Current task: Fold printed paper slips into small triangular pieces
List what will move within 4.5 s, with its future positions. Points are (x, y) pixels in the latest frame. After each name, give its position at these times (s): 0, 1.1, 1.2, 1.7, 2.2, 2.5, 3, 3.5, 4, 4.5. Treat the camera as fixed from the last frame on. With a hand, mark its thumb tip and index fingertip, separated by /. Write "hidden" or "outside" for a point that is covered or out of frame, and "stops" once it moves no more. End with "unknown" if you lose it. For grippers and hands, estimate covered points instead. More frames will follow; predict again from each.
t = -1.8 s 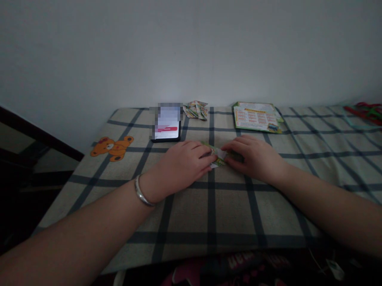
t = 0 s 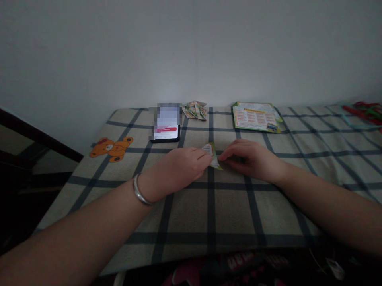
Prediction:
left hand: (203, 166)/(208, 162) (205, 163)/(211, 165) (205, 163)/(211, 164) (204, 168)/(213, 163) (210, 172)/(214, 163) (211, 167)/(209, 164) (211, 163)/(207, 162) (211, 161)/(206, 163) stops
right hand: (227, 162)/(221, 163) (225, 171)/(220, 168) (225, 171)/(220, 169) (222, 168)/(222, 166) (222, 166)/(223, 166) (221, 164)/(222, 165) (220, 160)/(222, 160) (222, 156)/(227, 159) (226, 160)/(232, 161) (228, 157)/(238, 159)

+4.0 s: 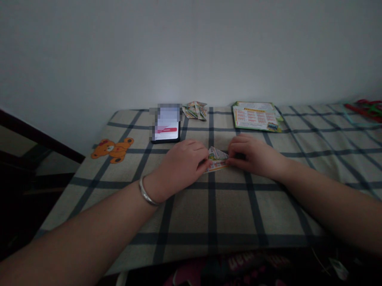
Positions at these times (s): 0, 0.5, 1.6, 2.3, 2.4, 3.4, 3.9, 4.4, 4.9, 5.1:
left hand: (210, 162)/(207, 163) (209, 161)/(207, 161) (208, 161)/(204, 164) (207, 160)/(206, 161) (207, 161)/(208, 159) (209, 166)/(214, 164) (206, 167)/(212, 166) (203, 167)/(203, 169) (199, 165)/(201, 169) (198, 165)/(201, 169)
right hand: (226, 161)/(232, 162) (228, 157)/(238, 159) (220, 157)/(224, 158) (219, 157)/(224, 158) (219, 156)/(223, 157) (222, 159)/(219, 160) (223, 166)/(216, 166) (227, 165)/(221, 166) (238, 162)/(230, 165) (241, 161)/(232, 164)

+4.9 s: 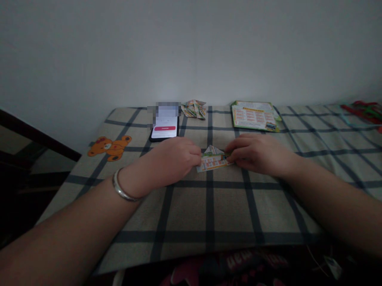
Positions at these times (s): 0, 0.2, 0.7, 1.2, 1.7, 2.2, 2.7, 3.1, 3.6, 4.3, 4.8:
folded printed paper slip: (212, 160) (213, 160) (214, 159) (214, 159) (212, 158) (211, 158) (211, 157) (211, 155) (211, 150) (214, 150) (215, 152)
left hand: (196, 163)/(198, 167) (195, 163)/(199, 167) (197, 163)/(198, 166) (195, 160)/(198, 164) (201, 158)/(206, 153) (200, 158)/(202, 156) (200, 157)/(201, 152) (199, 155)/(202, 152) (200, 151)/(207, 136) (211, 154)/(212, 145) (203, 150)/(207, 153)
right hand: (236, 160)/(228, 163) (239, 159)/(230, 162) (243, 157)/(234, 160) (234, 154)/(230, 152) (230, 160)/(225, 154) (228, 160)/(223, 158) (227, 158)/(223, 157) (227, 156)/(226, 156) (229, 151)/(227, 150) (227, 152)/(225, 150) (226, 156)/(223, 150)

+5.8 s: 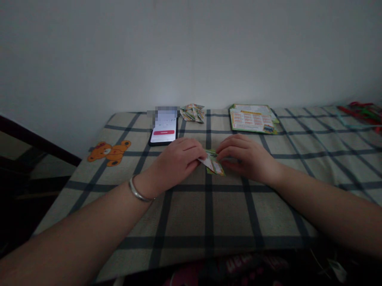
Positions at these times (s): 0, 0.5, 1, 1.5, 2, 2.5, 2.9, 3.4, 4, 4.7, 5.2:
left hand: (197, 157)/(204, 161) (197, 159)/(209, 160) (207, 169)/(212, 167) (203, 165)/(207, 168) (211, 174)/(209, 168) (213, 167)/(206, 167) (211, 167)/(204, 167) (211, 166)/(209, 162) (205, 171)/(212, 170) stops
right hand: (222, 164)/(218, 161) (222, 168)/(218, 166) (224, 167)/(220, 167) (221, 169)/(222, 169) (220, 168)/(220, 169) (218, 163)/(222, 164) (218, 162)/(221, 164) (218, 162)/(222, 163) (221, 166)/(216, 167) (222, 171)/(216, 172) (226, 169)/(218, 171)

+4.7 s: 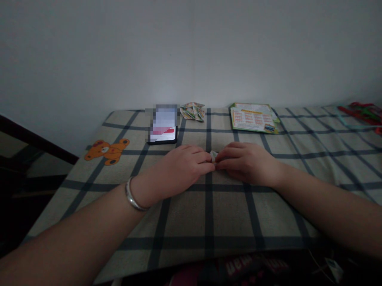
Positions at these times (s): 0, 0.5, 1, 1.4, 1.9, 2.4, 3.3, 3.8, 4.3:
left hand: (205, 172)/(213, 170) (204, 170)/(212, 171) (200, 169)/(209, 173) (198, 169)/(205, 174) (195, 166)/(204, 175) (194, 166)/(200, 172) (208, 163)/(216, 142) (208, 163)/(216, 143) (209, 165)/(225, 156)
right hand: (223, 171)/(216, 171) (227, 169)/(219, 170) (236, 166)/(227, 170) (242, 164)/(232, 168) (247, 162)/(237, 167) (243, 154)/(236, 157) (226, 160)/(225, 157) (227, 160)/(228, 160) (225, 159)/(223, 158)

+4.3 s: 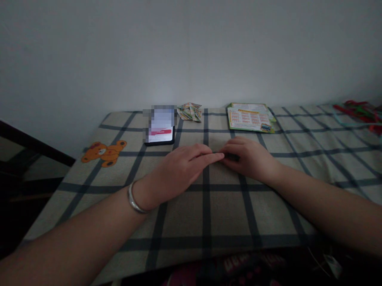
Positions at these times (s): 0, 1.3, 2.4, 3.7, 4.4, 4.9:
left hand: (206, 165)/(221, 156) (208, 162)/(208, 162) (209, 162)/(205, 168) (210, 165)/(209, 167) (208, 165)/(207, 166) (208, 164)/(208, 163)
right hand: (222, 159)/(220, 158) (221, 164)/(219, 161) (217, 164)/(215, 160) (216, 165)/(216, 167) (220, 162)/(220, 164) (220, 163)/(218, 162)

